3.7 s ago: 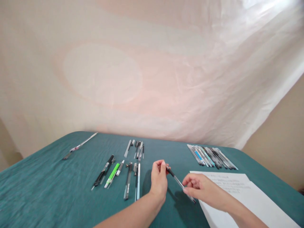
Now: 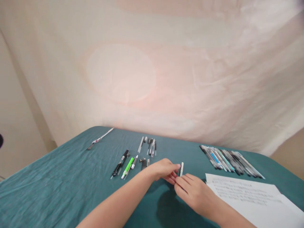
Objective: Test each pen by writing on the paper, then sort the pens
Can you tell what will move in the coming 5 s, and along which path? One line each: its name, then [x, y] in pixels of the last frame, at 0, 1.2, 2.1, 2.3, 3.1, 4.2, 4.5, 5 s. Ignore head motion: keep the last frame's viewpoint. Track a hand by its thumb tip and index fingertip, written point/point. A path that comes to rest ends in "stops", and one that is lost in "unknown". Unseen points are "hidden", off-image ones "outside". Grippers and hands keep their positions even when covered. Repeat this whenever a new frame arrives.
light blue pen: [181, 172] [190, 175] [192, 176] [192, 176] [187, 172] [186, 168] [183, 167] [184, 169]
left hand: [183, 166]/[180, 174] [195, 172]/[197, 177] [197, 178]/[200, 179] [196, 178]/[199, 179] [190, 174]/[195, 180] [189, 169]/[193, 173] [187, 167]/[190, 167] [188, 169]/[192, 169]
right hand: [179, 190]/[176, 191] [192, 165]/[192, 168] [224, 148]/[223, 147] [217, 150]/[216, 150] unknown

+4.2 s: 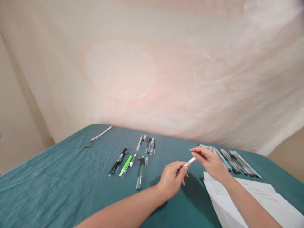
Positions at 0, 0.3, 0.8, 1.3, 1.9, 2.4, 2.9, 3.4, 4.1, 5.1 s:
light blue pen: [184, 167] [180, 165] [181, 167] [182, 167] [183, 168] [183, 168] [183, 168] [183, 169] [186, 170] [221, 179]
white paper with handwriting: [252, 206] [252, 206] [252, 206] [252, 206] [252, 206] [252, 206] [252, 206] [252, 206] [252, 206] [286, 225]
left hand: [186, 167]/[190, 171] [185, 165]/[188, 165] [186, 167]/[189, 167] [187, 168]/[191, 168] [186, 169]/[191, 169] [186, 169]/[190, 170] [186, 170]/[191, 169] [187, 171]/[191, 169] [184, 172]/[188, 175] [200, 198]/[204, 191]
right hand: [194, 155]/[190, 152] [205, 155]/[201, 153] [202, 160]/[198, 158] [199, 162]/[196, 163] [198, 166]/[196, 161] [197, 168]/[194, 161] [197, 168]/[196, 165] [197, 167]/[198, 168] [189, 169]/[190, 173] [218, 176]/[208, 166]

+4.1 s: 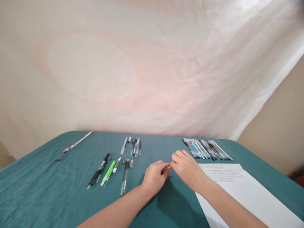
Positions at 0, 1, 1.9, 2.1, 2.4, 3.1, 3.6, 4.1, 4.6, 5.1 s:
light blue pen: [170, 167] [201, 169] [253, 182] [252, 177] stops
white paper with handwriting: [235, 194] [246, 200] [228, 198] stops
left hand: [169, 169]/[172, 171] [183, 192]/[187, 184] [188, 205]/[197, 192] [189, 204]/[196, 191] [188, 202]/[195, 191] stops
right hand: [173, 166]/[174, 169] [199, 167]/[189, 160] [246, 178]/[246, 171] [246, 173]/[244, 164] [238, 169]/[231, 169] [234, 173]/[237, 180] [236, 175]/[238, 180] stops

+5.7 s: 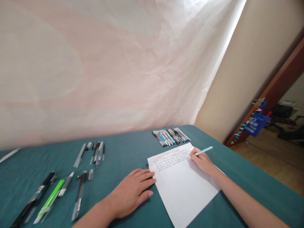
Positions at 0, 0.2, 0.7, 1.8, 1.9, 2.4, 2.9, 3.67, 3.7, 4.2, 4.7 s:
light blue pen: [201, 152] [201, 152] [201, 152] [193, 166] [182, 183] [152, 205] [160, 202] [138, 187] [139, 187] [139, 184] [137, 188]
clear pen cap: [91, 175] [91, 175] [91, 175] [91, 175] [91, 175] hidden hidden [130, 163] [131, 162] [132, 164] [132, 165]
left hand: [152, 194]/[160, 182] [152, 194]/[159, 182] [152, 195]/[160, 183] [144, 180]/[143, 180] [132, 171]/[129, 173] [95, 170]/[95, 170] [102, 170]/[105, 167] [128, 161]/[126, 161] [128, 161]/[126, 161] [128, 161]/[129, 162] [129, 162]/[130, 164]
right hand: [192, 155]/[193, 158] [192, 155]/[193, 158] [192, 155]/[193, 158] [183, 161]/[179, 160] [173, 172]/[167, 171] [154, 200]/[146, 198] [160, 197]/[154, 194] [142, 181]/[138, 178] [142, 180]/[138, 178] [143, 179]/[138, 177] [141, 180]/[136, 181]

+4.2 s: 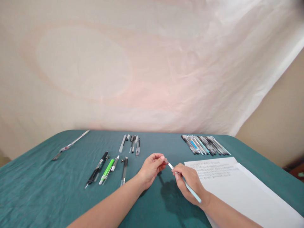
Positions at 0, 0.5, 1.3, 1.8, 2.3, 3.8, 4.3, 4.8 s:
light blue pen: [183, 181] [182, 183] [174, 175] [171, 159] [184, 143] [184, 146] stops
clear pen barrel: [138, 146] [138, 146] [138, 146] [138, 146] [138, 146] hidden hidden [158, 163]
thin black ink refill: [140, 146] [140, 146] [140, 146] [140, 146] [140, 146] [139, 146] [154, 155] [159, 158]
clear pen cap: [165, 160] [166, 161] [160, 156] [158, 152] hidden hidden hidden hidden
left hand: [164, 157]/[163, 158] [166, 158]/[165, 159] [160, 154]/[159, 153] [156, 152]/[154, 152] [157, 153]/[156, 153] [153, 158]/[153, 158] [152, 160]/[151, 153] [160, 166]/[160, 157]
right hand: [178, 177]/[173, 174] [176, 178]/[170, 177] [171, 179]/[165, 171] [181, 163]/[180, 164] [189, 146]/[191, 149] [143, 161]/[137, 155] [157, 175]/[150, 173] [164, 149]/[165, 152]

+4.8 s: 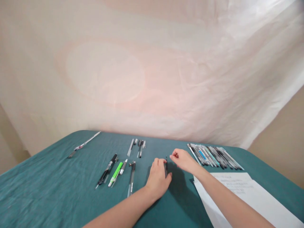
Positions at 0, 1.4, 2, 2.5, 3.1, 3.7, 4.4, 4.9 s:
clear pen barrel: [166, 170] [165, 165] [165, 165] [165, 165] [164, 164] [160, 163] [161, 162] [164, 162]
thin black ink refill: [167, 165] [176, 158] [176, 150] [174, 150] [164, 151] [159, 151] [161, 150] [167, 152]
left hand: [168, 174]/[168, 164] [168, 165]/[171, 163] [169, 165]/[170, 163] [169, 165]/[170, 164] [166, 161]/[167, 160] [163, 159]/[164, 161] [163, 160]/[165, 160] [167, 162]/[169, 161]
right hand: [172, 156]/[173, 160] [175, 154]/[174, 155] [179, 146]/[176, 145] [175, 150]/[172, 148] [164, 150]/[163, 153] [146, 147]/[145, 147] [161, 160]/[161, 162] [172, 151]/[171, 152]

